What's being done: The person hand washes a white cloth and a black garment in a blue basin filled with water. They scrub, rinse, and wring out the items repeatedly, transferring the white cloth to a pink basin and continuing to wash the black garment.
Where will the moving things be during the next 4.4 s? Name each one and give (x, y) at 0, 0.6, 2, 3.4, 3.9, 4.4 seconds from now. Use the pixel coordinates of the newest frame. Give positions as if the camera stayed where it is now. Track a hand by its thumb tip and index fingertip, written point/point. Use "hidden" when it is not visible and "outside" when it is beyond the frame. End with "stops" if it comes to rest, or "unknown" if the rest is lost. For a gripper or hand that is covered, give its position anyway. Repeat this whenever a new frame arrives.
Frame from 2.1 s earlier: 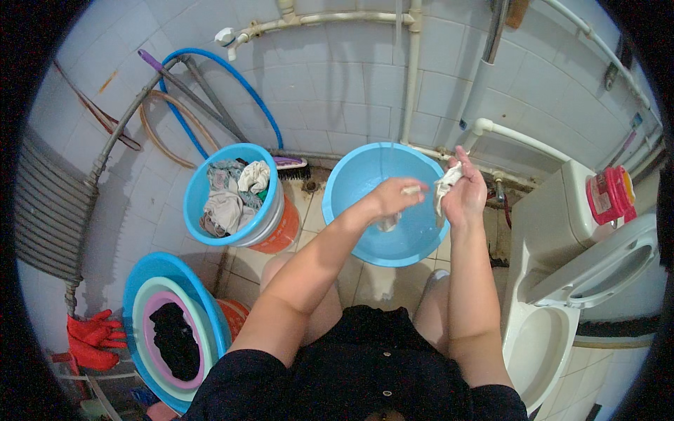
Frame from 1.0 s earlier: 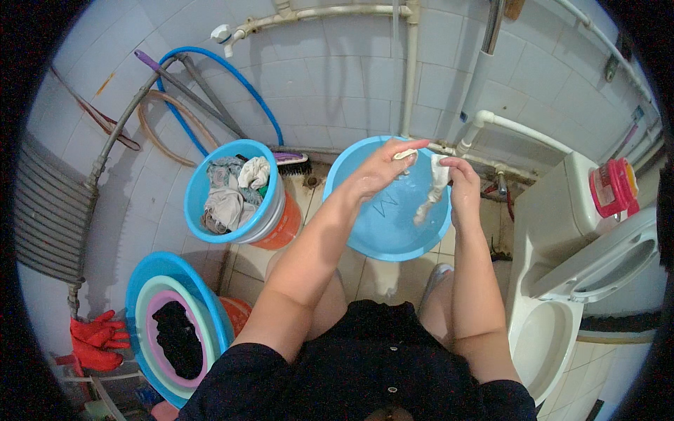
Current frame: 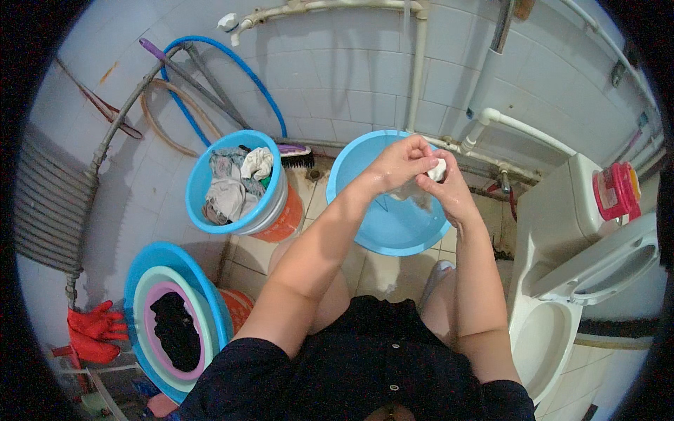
white cloth: (430, 177) (437, 169) (402, 181) (403, 168) (393, 159) (378, 146)
left hand: (434, 160)/(430, 158) (408, 148)/(421, 149) (396, 157)/(409, 164) (424, 174)/(428, 176) (388, 135)/(402, 137) (364, 119)/(378, 122)
right hand: (421, 170)/(426, 157) (467, 154)/(472, 152) (395, 163)/(398, 170) (427, 160)/(408, 162) (413, 167)/(408, 159) (428, 166)/(425, 164)

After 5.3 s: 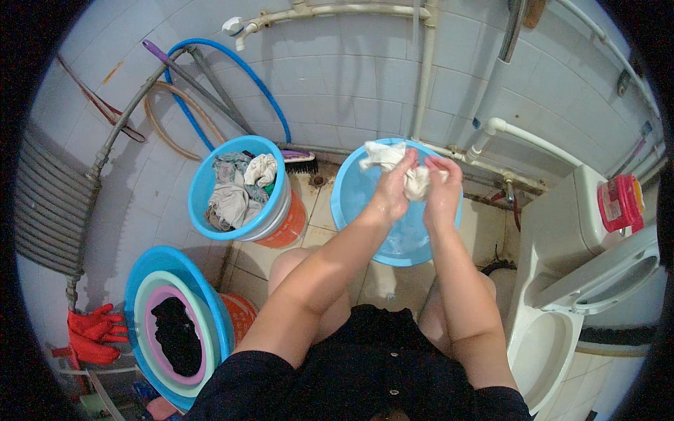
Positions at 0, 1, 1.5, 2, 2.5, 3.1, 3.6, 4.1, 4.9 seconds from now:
white cloth: (404, 169) (423, 195) (412, 198) (422, 202) (402, 217) (402, 201) (404, 222) (400, 216) (406, 200)
left hand: (407, 151)/(416, 150) (436, 196)/(441, 202) (416, 169)/(427, 178) (413, 181)/(414, 193) (396, 216)/(392, 209) (403, 188)/(411, 191) (399, 220)/(394, 212) (403, 189)/(411, 199) (403, 188)/(411, 196)
right hand: (432, 166)/(433, 154) (439, 163)/(422, 166) (411, 173)/(413, 182) (449, 184)/(448, 185) (408, 221)/(413, 205) (395, 199)/(401, 204) (416, 223)/(418, 210) (395, 195)/(404, 203) (387, 201)/(395, 207)

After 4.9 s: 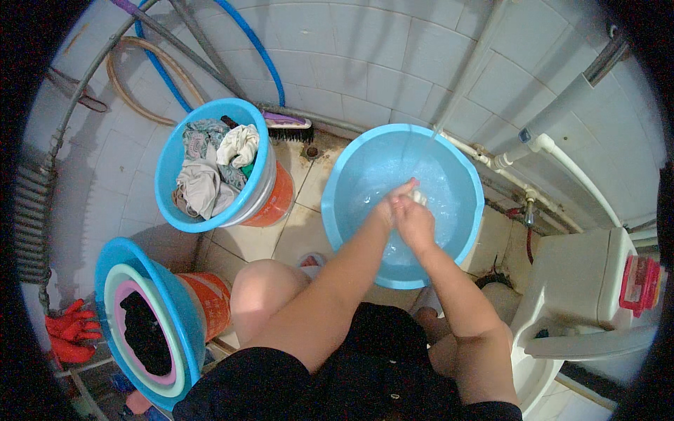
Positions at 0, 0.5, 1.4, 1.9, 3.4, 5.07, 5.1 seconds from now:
white cloth: (415, 200) (405, 199) (420, 216) (415, 208) (443, 199) (214, 176) (214, 176)
black garment: (145, 334) (145, 334) (145, 334) (145, 334) (145, 334) (129, 346) (122, 348)
left hand: (413, 181)/(420, 193) (399, 185)/(390, 179) (416, 196)/(419, 202) (404, 198)/(395, 192) (443, 167)/(461, 185) (107, 330)/(97, 318) (99, 331)/(91, 318)
right hand: (393, 201)/(401, 207) (418, 205)/(426, 191) (431, 190)/(437, 194) (407, 212)/(411, 206) (469, 187)/(457, 177) (155, 297)/(162, 276) (150, 305)/(157, 283)

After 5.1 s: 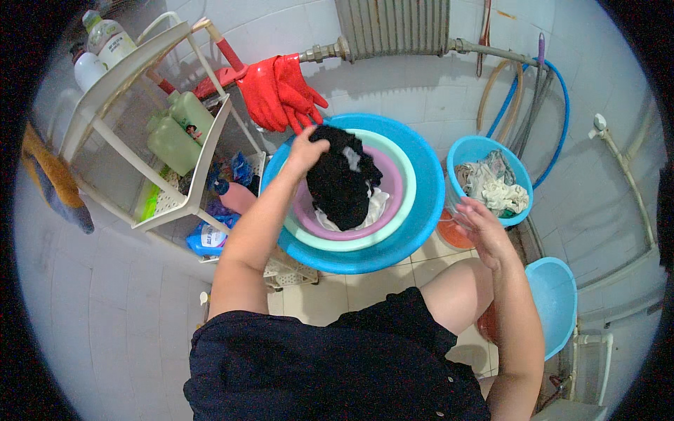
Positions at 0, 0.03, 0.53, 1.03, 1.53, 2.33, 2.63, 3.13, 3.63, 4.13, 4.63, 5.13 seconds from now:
black garment: (341, 178) (342, 172) (544, 117) (561, 314) (534, 321) (546, 319) (532, 308) (520, 318) (530, 318) (523, 321) (538, 312) (529, 315)
left hand: (329, 146)/(326, 130) (328, 137)/(326, 123) (519, 22)/(527, 26) (570, 291)/(587, 278) (512, 323)/(529, 313) (542, 314)/(544, 308) (517, 321)/(535, 306) (537, 311)/(534, 301) (515, 323)/(535, 306) (534, 307)/(533, 296) (523, 313)/(541, 299) (526, 303)/(529, 302)
right hand: (470, 206)/(463, 200) (463, 203)/(458, 198) (554, 207)/(529, 190) (558, 331)/(571, 328) (513, 326)/(536, 315) (555, 319)/(557, 316) (518, 324)/(541, 314) (537, 312)/(539, 317) (512, 331)/(527, 321) (536, 312)/(534, 321) (519, 326)/(529, 324) (520, 321)/(525, 326)

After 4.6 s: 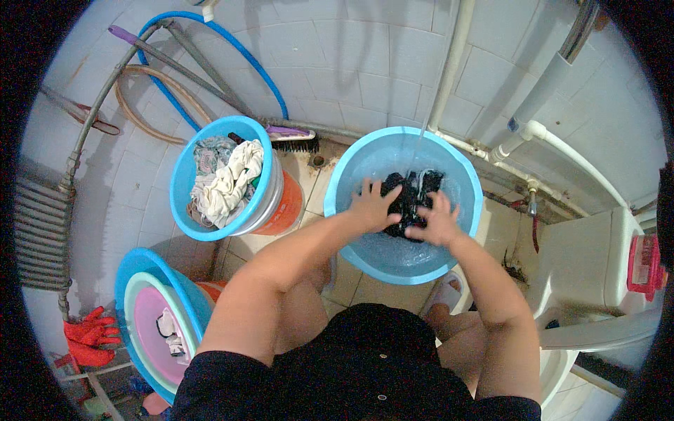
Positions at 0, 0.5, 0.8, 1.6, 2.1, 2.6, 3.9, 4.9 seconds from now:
left hand: (396, 220)/(400, 186) (396, 195)/(400, 189) (402, 203)/(396, 190) (380, 206)/(375, 198) (400, 200)/(398, 179) (409, 197)/(408, 179) (384, 241)/(383, 224) (351, 210)/(344, 178)
right hand: (408, 234)/(419, 214) (412, 213)/(426, 206) (420, 201)/(431, 205) (449, 214)/(450, 191) (416, 207)/(417, 196) (436, 177)/(445, 175) (417, 246)/(432, 217) (467, 224)/(477, 216)

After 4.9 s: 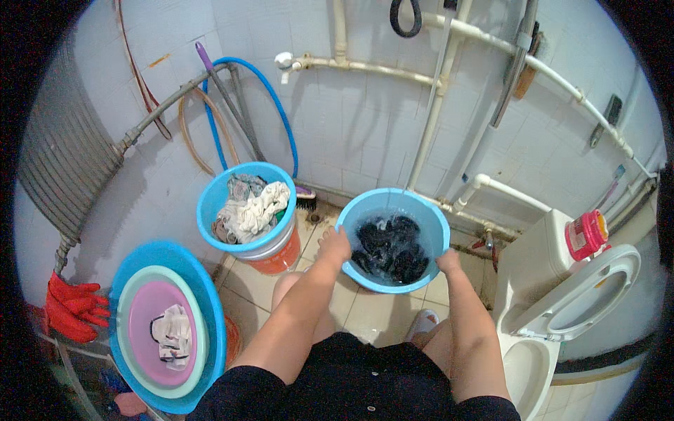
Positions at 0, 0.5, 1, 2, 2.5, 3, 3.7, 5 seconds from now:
black garment: (390, 249) (390, 249) (386, 248) (388, 251) (388, 255) (405, 238) (401, 235) (387, 243)
left hand: (344, 247)/(339, 223) (366, 250)/(363, 231) (361, 253)/(359, 239) (373, 250)/(368, 243) (374, 269)/(373, 266) (380, 242)/(386, 214) (377, 219)/(378, 213) (379, 202)/(376, 198)
right hand: (434, 257)/(441, 251) outside (422, 163)/(429, 148) (396, 272)/(390, 256) (385, 247)/(393, 226) (424, 226)/(421, 205) (449, 220)/(456, 199) (416, 239)/(416, 218)

